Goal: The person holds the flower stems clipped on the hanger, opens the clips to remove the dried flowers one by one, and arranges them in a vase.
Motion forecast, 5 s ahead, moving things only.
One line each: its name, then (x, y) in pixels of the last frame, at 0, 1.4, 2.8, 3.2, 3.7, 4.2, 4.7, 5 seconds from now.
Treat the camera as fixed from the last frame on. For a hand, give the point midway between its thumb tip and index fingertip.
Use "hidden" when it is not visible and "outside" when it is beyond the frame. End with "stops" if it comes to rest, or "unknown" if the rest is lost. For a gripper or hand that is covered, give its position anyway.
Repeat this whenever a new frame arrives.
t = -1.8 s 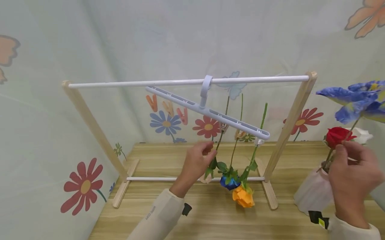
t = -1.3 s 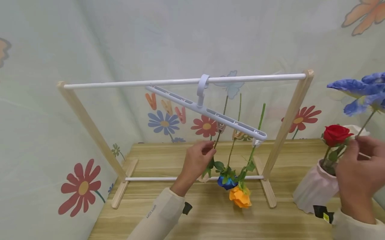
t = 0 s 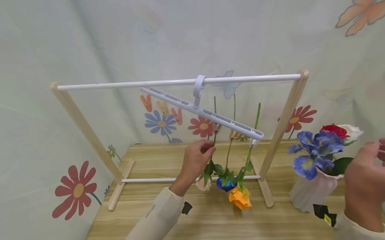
peach rose: (203, 183) (207, 191) (208, 195) (207, 196) (203, 198) (199, 199) (185, 208) (179, 206)
left hand: (211, 146) (212, 147) (212, 149) (211, 149) (207, 152) (203, 157) (195, 169) (193, 171)
right hand: (372, 135) (217, 133) (213, 125) (212, 124) (211, 124) (212, 123) (215, 123) (218, 124)

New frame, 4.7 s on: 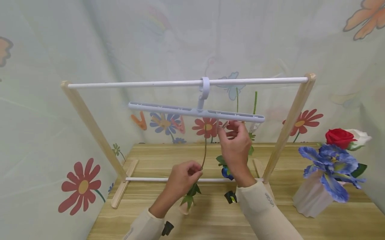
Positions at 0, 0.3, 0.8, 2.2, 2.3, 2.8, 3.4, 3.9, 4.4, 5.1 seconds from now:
peach rose: (187, 208) (181, 206) (194, 172) (160, 169) (160, 168) (163, 159) (192, 146) (245, 101) (364, 53) outside
left hand: (199, 170) (196, 172) (196, 168) (207, 164) (207, 165) (211, 166) (221, 170) (216, 164) (221, 157) (228, 147)
right hand: (220, 125) (222, 125) (233, 128) (211, 165) (211, 167) (215, 166) (240, 158) (278, 143) (351, 126) (384, 124)

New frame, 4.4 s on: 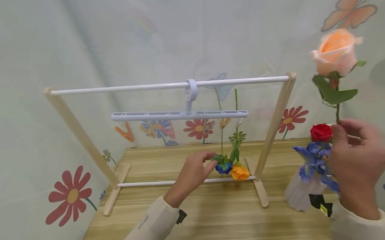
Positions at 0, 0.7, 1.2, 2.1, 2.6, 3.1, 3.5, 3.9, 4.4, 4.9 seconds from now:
peach rose: (336, 53) (380, 50) (363, 77) (307, 136) stops
dark blue rose: (224, 167) (224, 167) (229, 177) (230, 177) (229, 179) (226, 182) (228, 184) stops
yellow clothes clip: (224, 123) (224, 123) (224, 123) (224, 123) (224, 123) (224, 123) (224, 123) (232, 130) stops
left hand: (213, 157) (219, 147) (221, 147) (222, 148) (223, 149) (222, 151) (224, 151) (226, 151) stops
right hand: (331, 121) (361, 118) (341, 135) (338, 131) (287, 135) (252, 137) (231, 138) (227, 132) (227, 130) (227, 129)

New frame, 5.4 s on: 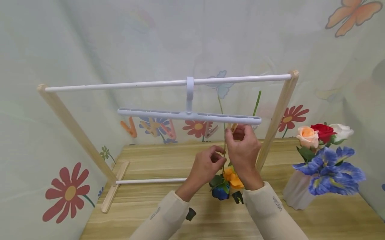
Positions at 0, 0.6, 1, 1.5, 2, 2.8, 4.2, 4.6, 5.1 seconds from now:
dark blue rose: (220, 192) (207, 198) (200, 201) (194, 203) (187, 207) (167, 188) (196, 128) (271, 80) (366, 31)
left hand: (221, 155) (213, 163) (209, 169) (205, 171) (202, 175) (205, 171) (216, 171) (215, 165) (221, 153)
right hand: (226, 128) (226, 126) (226, 124) (227, 124) (233, 128) (212, 166) (238, 155) (279, 132) (327, 108)

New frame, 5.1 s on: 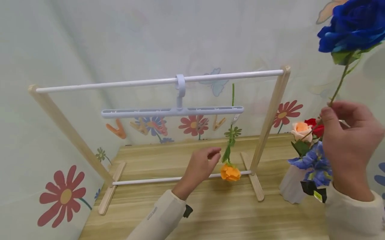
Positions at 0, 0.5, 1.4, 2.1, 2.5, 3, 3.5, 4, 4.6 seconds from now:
dark blue rose: (355, 25) (382, 16) (342, 64) (334, 75) (324, 92) (323, 116) stops
orange rose: (230, 173) (230, 173) (235, 172) (232, 175) (233, 176) (236, 179) (237, 184) (234, 187) (233, 190)
white clothes clip: (235, 119) (235, 119) (235, 119) (235, 119) (235, 119) (235, 119) (235, 119) (235, 119) (241, 124)
left hand: (217, 151) (225, 137) (231, 130) (230, 132) (231, 133) (232, 135) (234, 137) (235, 139) (237, 139)
right hand: (319, 104) (348, 91) (330, 123) (322, 132) (322, 131) (338, 123) (291, 125) (247, 127) (238, 123)

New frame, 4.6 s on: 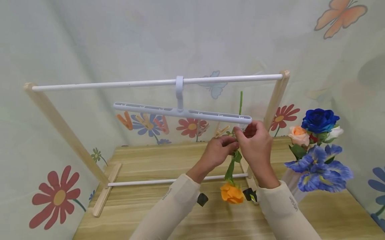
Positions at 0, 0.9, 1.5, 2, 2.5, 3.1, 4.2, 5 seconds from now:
orange rose: (232, 194) (234, 197) (234, 199) (219, 205) (201, 208) (189, 205) (168, 182) (168, 166)
white clothes clip: (242, 128) (242, 129) (242, 128) (242, 129) (243, 127) (247, 126) (230, 106) (230, 106)
left hand: (235, 142) (233, 144) (232, 146) (226, 152) (221, 161) (216, 166) (213, 169) (216, 169)
right hand: (236, 126) (236, 127) (235, 128) (237, 126) (238, 124) (239, 127) (218, 165) (218, 172)

